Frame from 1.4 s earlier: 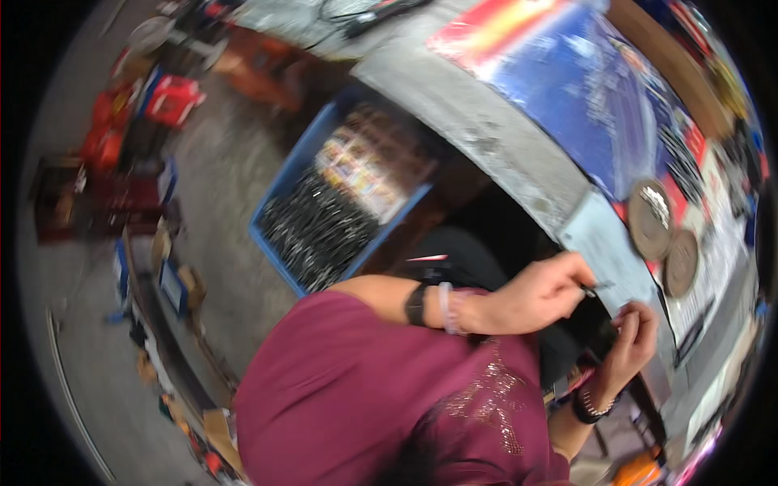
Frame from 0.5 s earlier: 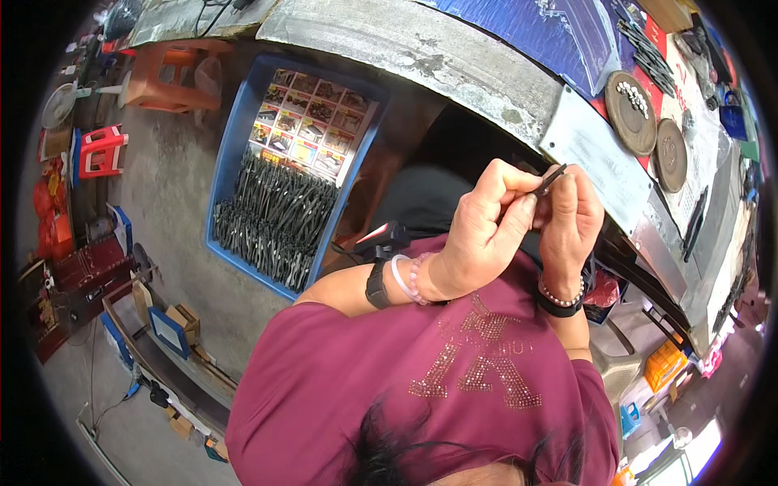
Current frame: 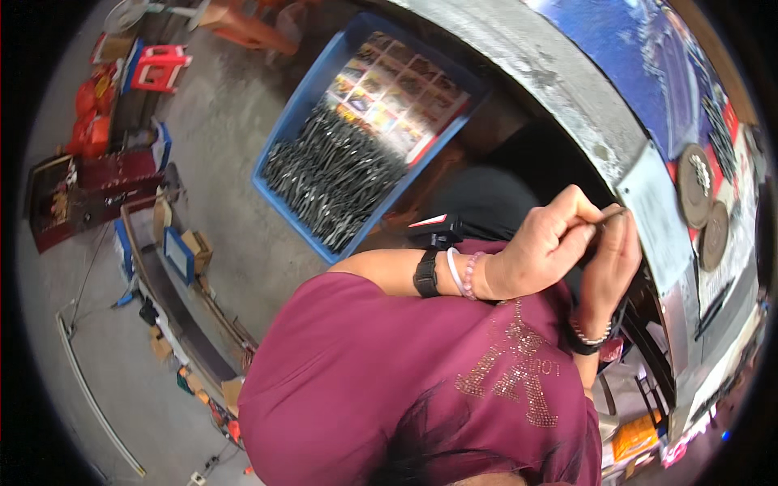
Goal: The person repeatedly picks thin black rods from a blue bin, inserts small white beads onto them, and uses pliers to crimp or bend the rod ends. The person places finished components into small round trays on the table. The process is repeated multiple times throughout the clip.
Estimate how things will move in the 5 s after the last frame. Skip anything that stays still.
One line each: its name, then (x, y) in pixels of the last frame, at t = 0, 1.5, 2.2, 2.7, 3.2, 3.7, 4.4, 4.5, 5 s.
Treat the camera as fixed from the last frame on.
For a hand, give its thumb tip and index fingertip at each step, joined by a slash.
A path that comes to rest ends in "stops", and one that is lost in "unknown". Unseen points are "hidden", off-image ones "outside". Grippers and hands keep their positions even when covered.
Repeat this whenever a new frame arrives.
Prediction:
pile of thin black rods: (720, 140) (720, 140) (720, 140) (720, 140) (705, 136) stops
left hand: (590, 229)/(596, 218) (417, 206)/(424, 195) (473, 194)/(471, 166) (659, 112)/(665, 98) (679, 123)/(698, 80) (688, 143)/(716, 101) (689, 121)/(702, 103) (688, 120)/(697, 116) (680, 121)/(684, 117)
right hand: (608, 210)/(595, 219) (468, 220)/(469, 191) (536, 250)/(537, 221) (731, 228)/(749, 203) (712, 182)/(729, 144) (709, 168)/(722, 130) (723, 163)/(734, 131) (739, 162)/(738, 147) (667, 286)/(666, 277)

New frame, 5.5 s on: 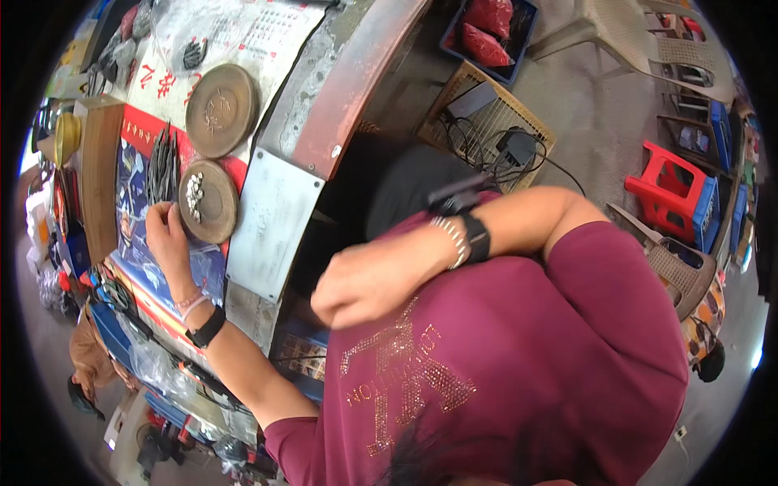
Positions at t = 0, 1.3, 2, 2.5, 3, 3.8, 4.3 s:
thin black rod: hidden (307, 286) (324, 277) (322, 279) (323, 287) (309, 291) (316, 293)
tiny metal spring: hidden hidden hidden hidden hidden (287, 242) (301, 282)
left hand: (172, 206)/(169, 208) (318, 297)/(310, 291) (326, 289)/(325, 272) (323, 288)/(322, 274) (322, 292)/(322, 284) (294, 289)/(305, 281) (295, 287)/(308, 286)
right hand: (340, 328)/(340, 319) (300, 282)/(291, 280) (240, 79)/(243, 69) (250, 77)/(250, 69) (236, 92)/(237, 85) (275, 230)/(279, 224) (293, 267)/(283, 270)

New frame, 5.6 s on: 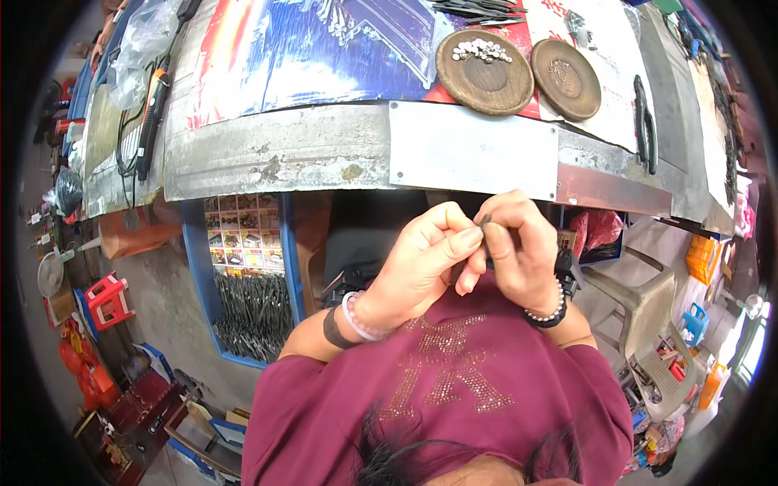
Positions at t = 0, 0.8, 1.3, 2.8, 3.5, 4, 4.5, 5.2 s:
thin black rod: (478, 231) (492, 248) (471, 238) (485, 243) (486, 253) (489, 257) (492, 267) (490, 280)
left hand: (473, 229)/(467, 240) (478, 248)/(479, 249) (465, 243)/(478, 233) (483, 245)/(496, 242) unknown
right hand: (482, 226)/(490, 225) (488, 261)/(479, 242) (616, 82)/(615, 81) (510, 231)/(509, 215) (514, 241)/(515, 213) (514, 257)/(510, 247) (508, 268)/(510, 251) (501, 260)/(494, 281)

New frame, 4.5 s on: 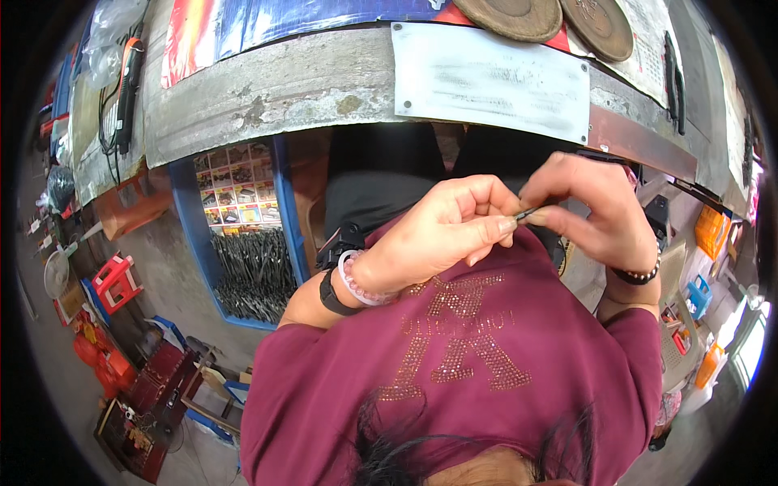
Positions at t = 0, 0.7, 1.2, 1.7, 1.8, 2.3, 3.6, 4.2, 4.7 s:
thin black rod: (518, 217) (513, 231) (502, 239) (498, 184) (495, 173) (498, 173) (339, 83) (406, 44) (404, 55)
black pliers: (673, 83) (673, 83) hidden hidden hidden hidden (703, 119) (507, 33) (450, 43)
left hand: (513, 222)/(517, 222) (500, 242)/(513, 232) (485, 244)/(491, 237) (497, 198)/(494, 188) (493, 189)/(491, 181) (492, 187)/(493, 176) (337, 108)/(348, 89) (396, 54)/(403, 40) (399, 62)/(406, 47)
right hand: (537, 219)/(539, 199) (528, 210)/(518, 233) (540, 232)/(510, 262) (532, 231)/(506, 252) (511, 237)/(500, 247) (546, 371)/(556, 355) (719, 145)/(698, 135) (498, 87)/(503, 72) (486, 79)/(507, 70)

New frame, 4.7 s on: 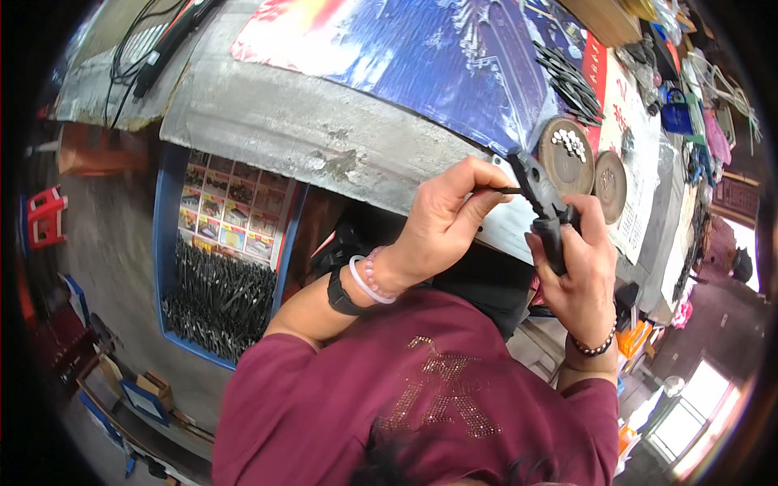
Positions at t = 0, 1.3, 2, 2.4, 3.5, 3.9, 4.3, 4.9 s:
thin black rod: (501, 191) (514, 262) (490, 248) (492, 246) (512, 275) (528, 293) (532, 300) (527, 280)
black pliers: (543, 207) (627, 259) stops
small silver-white bead: hidden hidden (548, 165) (541, 201) (509, 303) hidden hidden hidden
left hand: (492, 193)/(507, 187) (501, 276)/(506, 267) (476, 262)/(485, 255) (479, 263)/(487, 252) (502, 289)/(507, 277) (510, 309)/(525, 296) (510, 313)/(527, 300) (507, 295)/(525, 278)
right hand: (551, 241)/(570, 244) (593, 209)/(596, 199) (563, 188)/(562, 172) (553, 203)/(559, 184) (511, 307)/(520, 305) (519, 309)/(527, 311) (537, 315)/(535, 311) (526, 300)/(532, 292)

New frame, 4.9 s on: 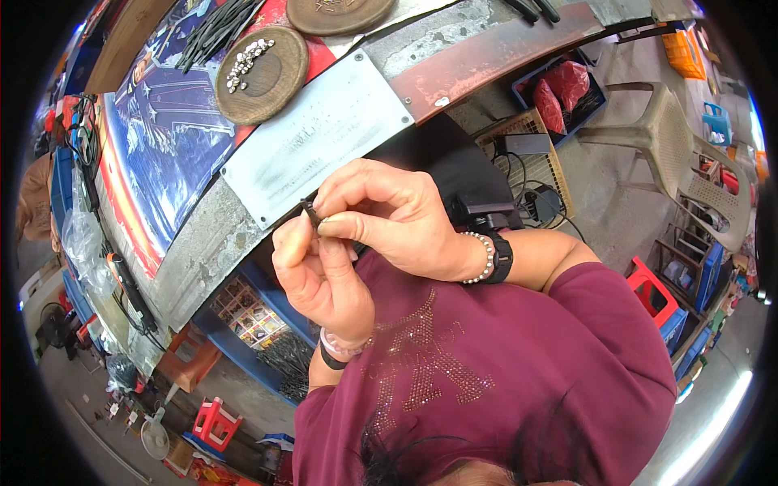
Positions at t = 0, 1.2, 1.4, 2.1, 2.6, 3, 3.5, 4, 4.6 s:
thin black rod: (312, 216) (319, 216) (333, 210) (366, 201) (348, 211) (347, 223) (346, 227) (353, 221) (352, 203)
black pliers: (532, 9) (532, 9) (532, 9) (532, 9) (532, 9) (532, 9) (532, 9) (532, 9) outside
small silver-white bead: hidden hidden hidden (373, 213) (355, 219) (352, 231) (352, 236) (365, 228) (359, 208)
left hand: (330, 237)/(306, 218) (337, 242)/(319, 229) (351, 244)/(332, 229) (372, 234)/(359, 212) (360, 244)/(344, 227) (356, 252)/(341, 240) (355, 256)/(341, 252) (356, 255)/(342, 237) (343, 224)/(348, 203)
right hand: (332, 232)/(328, 219) (326, 232)/(334, 222) (331, 229)/(350, 224) (349, 235)/(353, 232) (343, 230)/(343, 144) (340, 236)/(366, 230) (337, 247)/(344, 227) (334, 248)/(331, 126) outside

